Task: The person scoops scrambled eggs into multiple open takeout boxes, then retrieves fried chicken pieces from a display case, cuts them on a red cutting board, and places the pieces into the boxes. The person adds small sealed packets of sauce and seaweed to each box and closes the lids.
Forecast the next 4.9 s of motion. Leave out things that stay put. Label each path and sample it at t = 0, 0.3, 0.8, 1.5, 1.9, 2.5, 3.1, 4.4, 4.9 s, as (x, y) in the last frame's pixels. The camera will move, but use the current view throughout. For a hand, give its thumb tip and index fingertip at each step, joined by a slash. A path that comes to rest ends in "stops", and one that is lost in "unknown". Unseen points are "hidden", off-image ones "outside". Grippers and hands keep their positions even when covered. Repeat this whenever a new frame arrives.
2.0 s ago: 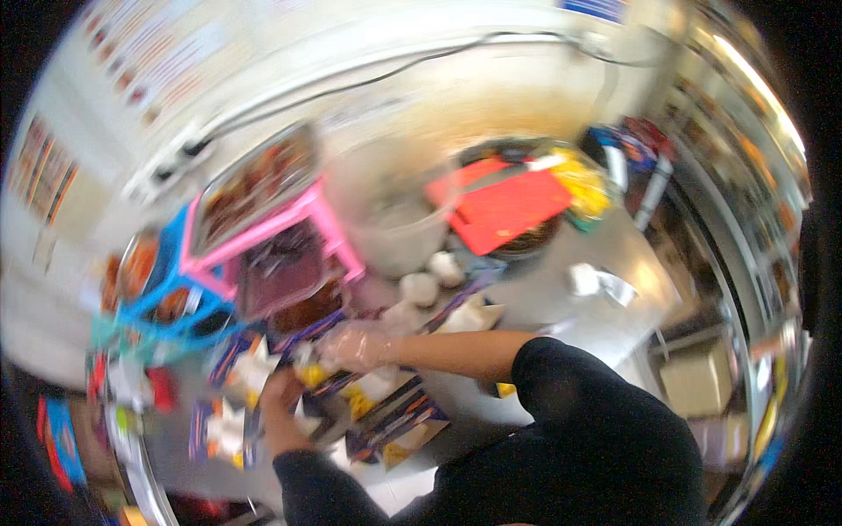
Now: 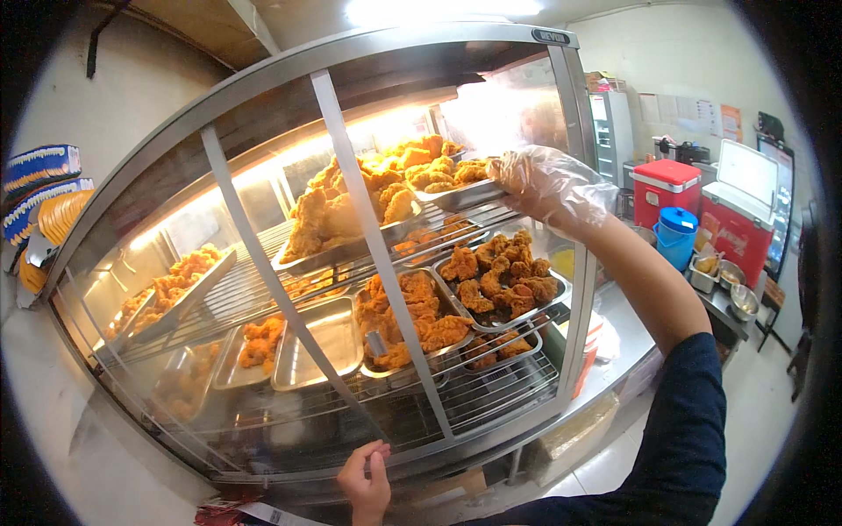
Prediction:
steel tray of fried chicken: (454, 184) (444, 163) (528, 152) outside hidden outside hidden hidden hidden
left hand: (373, 452)/(377, 444) (390, 474)/(395, 466) outside unknown
right hand: (500, 198)/(496, 169) (507, 185)/(508, 156) (575, 181)/(590, 132) outside outside outside outside unknown

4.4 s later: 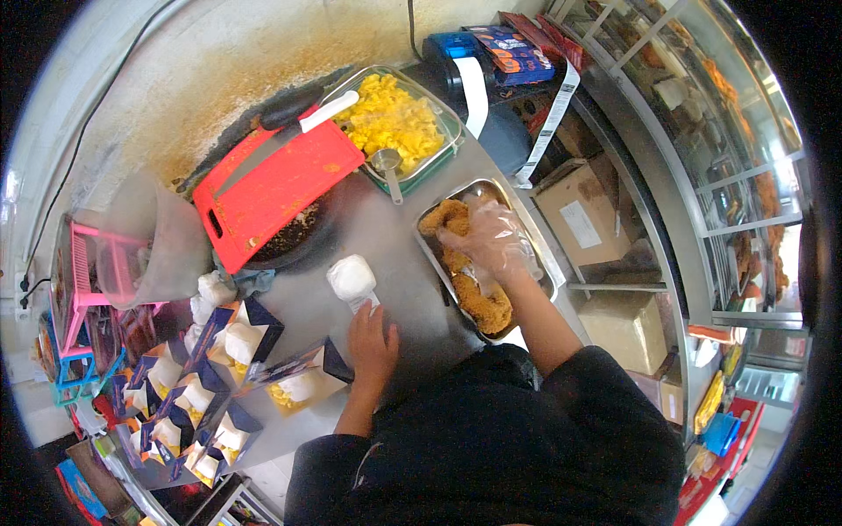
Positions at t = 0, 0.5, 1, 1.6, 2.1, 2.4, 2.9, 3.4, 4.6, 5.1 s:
white-handled knife: (289, 134) (289, 134) (289, 134) (289, 134) (289, 134) (274, 152) (288, 193) (285, 182) (291, 212) (291, 145)
breaded chicken cutlet: hidden hidden hidden (242, 225) (250, 210) stops
breaded chicken cutlet: hidden hidden hidden (232, 196) (272, 196) stops
left hand: (394, 328)/(380, 308) (447, 286)/(426, 269) (441, 287)/(425, 270) (253, 247)/(233, 243) (265, 229)/(233, 213) (263, 227)/(236, 212) (239, 165)/(227, 161) (226, 154)/(211, 153) (233, 180)/(215, 180) (204, 212)/(199, 212)
right hand: (446, 242)/(462, 215) (473, 220)/(480, 193) (462, 227)/(467, 191) (229, 207)/(245, 195) (274, 178)/(274, 160) (315, 130)/(305, 124) (325, 184)/(329, 178) (325, 175)/(330, 171) (322, 197)/(329, 193) (312, 147)/(323, 145)

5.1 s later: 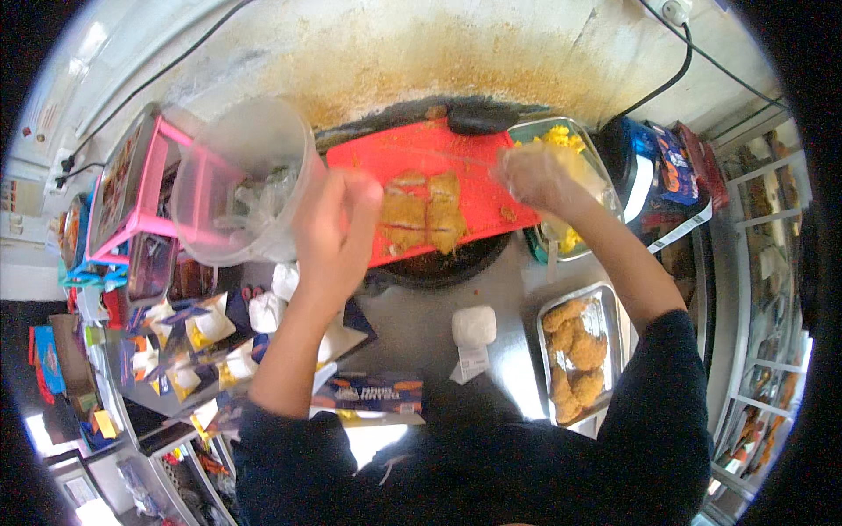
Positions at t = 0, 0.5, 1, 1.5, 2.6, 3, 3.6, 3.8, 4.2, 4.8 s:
blue takeout box: (339, 335) (339, 335) (339, 335) (339, 335) (308, 304) (308, 319) (340, 339) stops
breaded chicken cutlet: (404, 213) (404, 213) (404, 213) (404, 213) (318, 321) (327, 324) (341, 329) stops
breaded chicken cutlet: (445, 212) (444, 210) (428, 316) (384, 383) (392, 385) stops
left hand: (383, 213)/(367, 203) (350, 389)/(354, 379) (335, 391)/(335, 368) (331, 393)/(337, 372) (275, 303)/(276, 291) (264, 312)/(265, 307) (442, 405)/(441, 389) (514, 410)/(512, 399) (531, 400)/(527, 390) (392, 252)/(362, 224)
right hand: (496, 180)/(506, 182) (443, 233)/(435, 177) (416, 341)/(409, 302) (397, 378)/(375, 351) (316, 349)/(308, 332) (331, 334)/(327, 320) (590, 361)/(599, 340) (587, 381)/(592, 360) (579, 409)/(578, 381) (390, 207)/(390, 201)

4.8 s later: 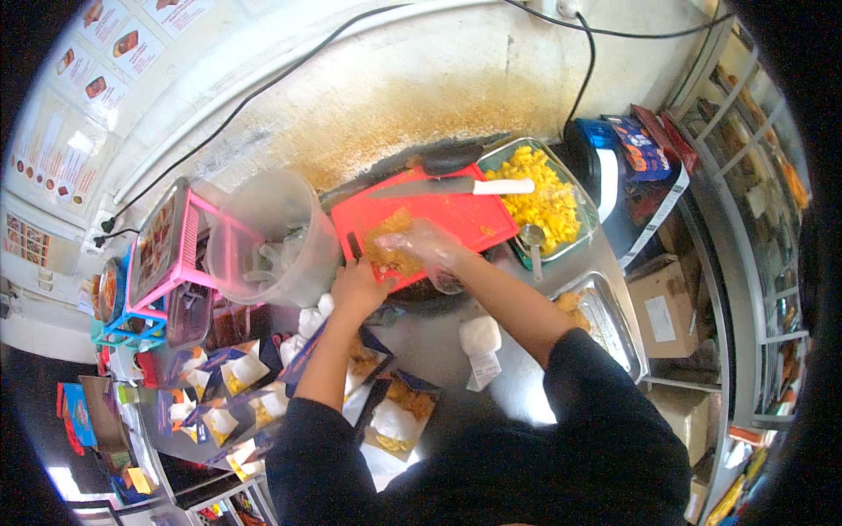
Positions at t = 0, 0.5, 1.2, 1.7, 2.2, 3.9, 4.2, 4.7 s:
white-handled knife: (454, 187) (433, 189) (411, 220) (428, 243) (423, 243) (436, 258) (437, 190) (455, 191)
breaded chicken cutlet: (399, 230) (417, 232) (417, 232) (417, 232) (417, 232) (417, 232) (417, 232) (424, 241)
left hand: (394, 281)/(367, 263) (403, 261)/(373, 231) (363, 204)/(356, 204) (382, 199)/(371, 190) (372, 191)/(352, 182) (377, 215)/(353, 201) (311, 307)/(309, 281) (322, 507)/(317, 489)
right hand: (384, 241)/(385, 239) (474, 203)/(465, 182) (441, 238)/(449, 239) (472, 245)/(476, 242) (455, 248)/(466, 245) (467, 257)/(478, 256) (469, 194)/(478, 187) (429, 265)/(395, 228)

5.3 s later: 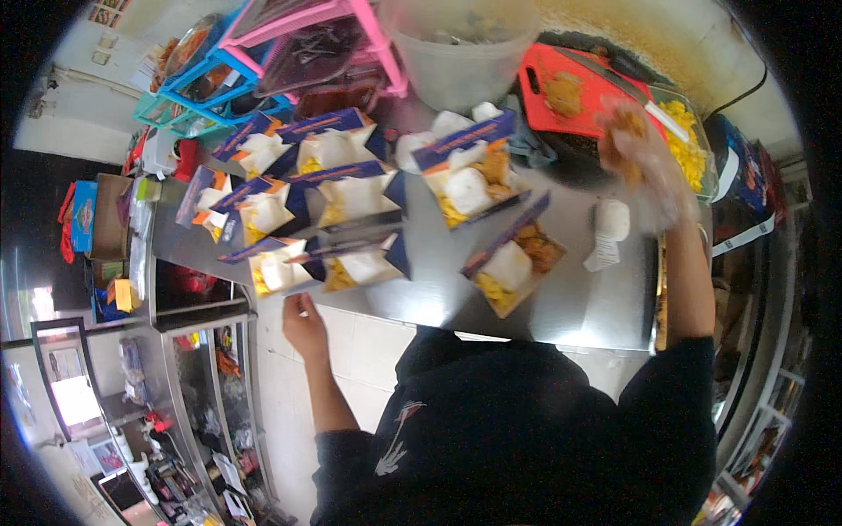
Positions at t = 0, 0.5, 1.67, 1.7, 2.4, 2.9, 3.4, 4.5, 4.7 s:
breaded chicken cutlet: (624, 142) (362, 269) (388, 258) stops
breaded chicken cutlet: (562, 93) (562, 93) (562, 93) (562, 93) (568, 76) (351, 187) hidden (370, 194) (370, 194)
breaded chicken cutlet: hidden hidden hidden hidden hidden hidden hidden (659, 276) (678, 269)
left hand: (305, 292)/(303, 295) (336, 280)/(332, 265) (310, 282)/(303, 272) (306, 284)/(298, 275) (300, 207)/(299, 211) (337, 210)/(336, 199) (320, 207)/(329, 203) (641, 273)/(635, 271) (636, 267)/(634, 265)
right hand: (628, 142)/(619, 112) (344, 288)/(355, 258) (450, 233)/(447, 211) (483, 200)/(477, 173) (548, 86)/(547, 74) (342, 214)/(348, 184) (373, 196)/(379, 189) (656, 289)/(662, 262) (664, 273)/(664, 259)

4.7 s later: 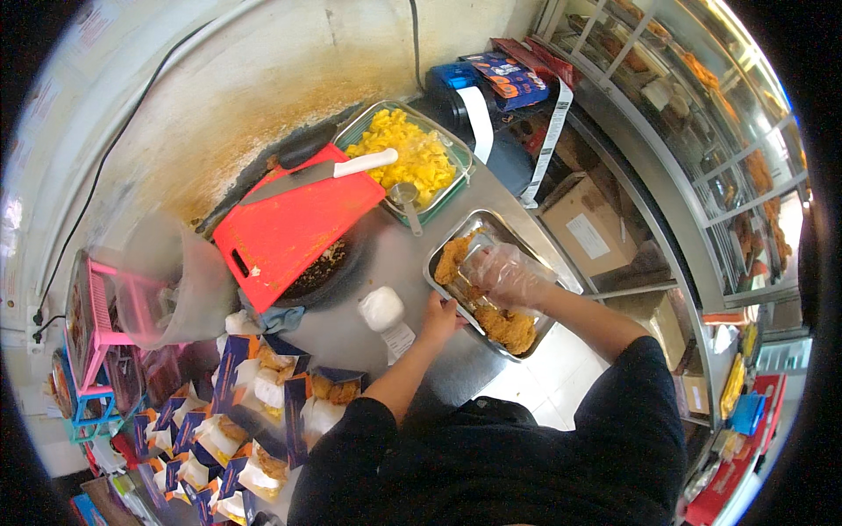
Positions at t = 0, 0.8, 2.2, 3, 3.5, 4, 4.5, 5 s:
steel tray of fried chicken: (497, 284) (469, 281) stops
white-handled knife: (321, 172) (321, 172) (316, 221) (313, 209) (314, 199) (309, 216) (319, 233) (296, 179)
breaded chicken cutlet: (484, 274) (270, 250) (257, 235) stops
breaded chicken cutlet: hidden (289, 238) (293, 221) stops
left hand: (454, 300)/(453, 296) (283, 271)/(265, 273) (257, 193)/(247, 191) (253, 179)/(243, 174) (243, 168)/(236, 171) (234, 184)/(230, 194) (244, 205)/(231, 205) (190, 377)/(180, 359)
right hand: (479, 285)/(468, 274) (276, 252)/(286, 244) (344, 203)/(352, 194) (336, 203)/(348, 193) (341, 193)/(349, 190) (339, 208)/(347, 204) (345, 225)/(356, 222) (335, 197)/(334, 180)

